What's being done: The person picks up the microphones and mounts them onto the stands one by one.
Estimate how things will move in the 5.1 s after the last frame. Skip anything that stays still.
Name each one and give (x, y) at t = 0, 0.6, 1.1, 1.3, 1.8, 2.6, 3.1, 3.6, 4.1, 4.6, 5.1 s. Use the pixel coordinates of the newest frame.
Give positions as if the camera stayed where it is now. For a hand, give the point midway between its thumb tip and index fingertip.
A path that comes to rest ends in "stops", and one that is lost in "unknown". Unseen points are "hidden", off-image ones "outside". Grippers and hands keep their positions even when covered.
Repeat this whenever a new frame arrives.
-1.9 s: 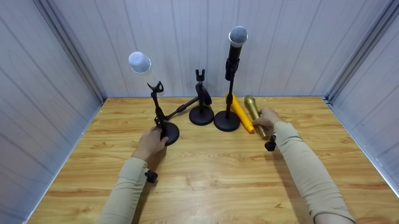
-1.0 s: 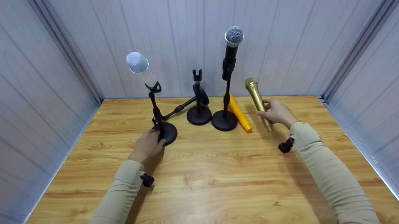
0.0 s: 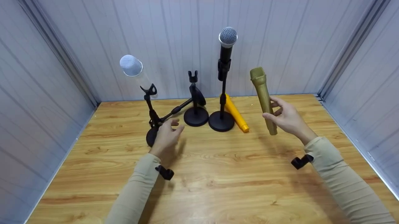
gold microphone: (264, 99) (264, 105) (261, 120) (255, 121) (250, 121) (256, 124) (258, 124) (260, 126) (260, 127) (261, 129) (258, 127)
black microphone stand with round base: (178, 108) (178, 108) (178, 108) (178, 108) (178, 108) (181, 106) (183, 102) (184, 97) (188, 92) (176, 92) (178, 95)
left hand: (180, 120) (187, 123) (188, 129) (187, 128) (179, 112) (174, 107) (172, 103) (176, 94) (178, 86) (178, 80) (177, 80)
right hand: (262, 104) (258, 113) (245, 120) (243, 123) (241, 128) (245, 130) (247, 132) stops

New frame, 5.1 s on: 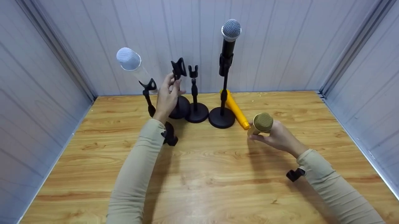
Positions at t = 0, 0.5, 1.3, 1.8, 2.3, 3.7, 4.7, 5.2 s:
gold microphone: (259, 125) (256, 123) (254, 122) (253, 123) (255, 119) (225, 82) (225, 78) (224, 84)
black microphone stand with round base: (178, 91) (187, 107) (203, 126) (202, 126) (213, 131) (220, 127) stops
left hand: (177, 75) (188, 90) (205, 112) (205, 118) (214, 126) (223, 123) stops
right hand: (248, 131) (245, 130) (243, 131) (242, 131) (243, 127) (213, 84) (213, 87) (212, 93)

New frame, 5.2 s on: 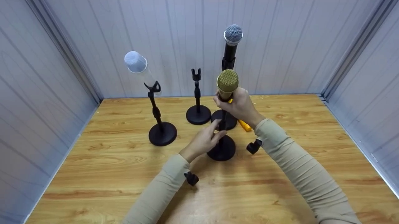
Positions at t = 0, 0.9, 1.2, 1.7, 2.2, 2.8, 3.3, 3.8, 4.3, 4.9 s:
left hand: (224, 126) (224, 125) (225, 126) (225, 126) (224, 125) (225, 126) (224, 123) (224, 117) stops
right hand: (214, 94) (213, 95) (225, 92) (235, 118) (221, 144) stops

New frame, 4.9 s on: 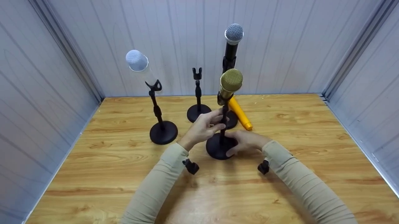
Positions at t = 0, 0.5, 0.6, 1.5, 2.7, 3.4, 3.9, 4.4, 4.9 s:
gold microphone: (228, 88) (228, 88) (228, 88) (226, 98) stops

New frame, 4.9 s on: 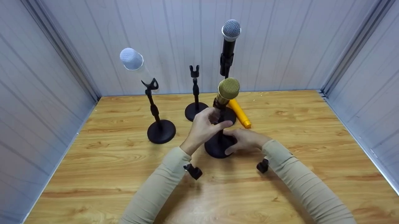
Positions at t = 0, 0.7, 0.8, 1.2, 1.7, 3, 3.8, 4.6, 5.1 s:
gold microphone: (224, 96) (224, 96) (224, 96) (224, 96) (224, 96) (224, 96) (249, 92) (280, 83) (281, 79)
black microphone stand with round base: (221, 130) (218, 129) (219, 129) (219, 130) (219, 131) (220, 129) (239, 127) (261, 117) (260, 114)
left hand: (225, 118) (224, 119) (224, 120) (223, 121) (223, 122) (213, 146) (230, 141) (252, 134) (253, 130)
right hand: (221, 143) (221, 141) (222, 141) (221, 141) (221, 141) (219, 142) (239, 138) (260, 130) (262, 126)

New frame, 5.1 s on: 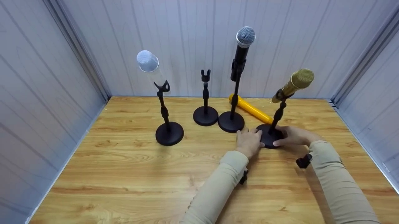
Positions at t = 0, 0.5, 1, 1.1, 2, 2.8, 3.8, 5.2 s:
black microphone stand with round base: (276, 121) (278, 122) (283, 124) stops
orange microphone: (251, 110) (251, 110) (251, 110) (251, 110) (247, 107) (245, 107) (254, 93) (257, 103)
left hand: (262, 137) (255, 134) (235, 134) (231, 136) (184, 138) (176, 136) (176, 138) (192, 135)

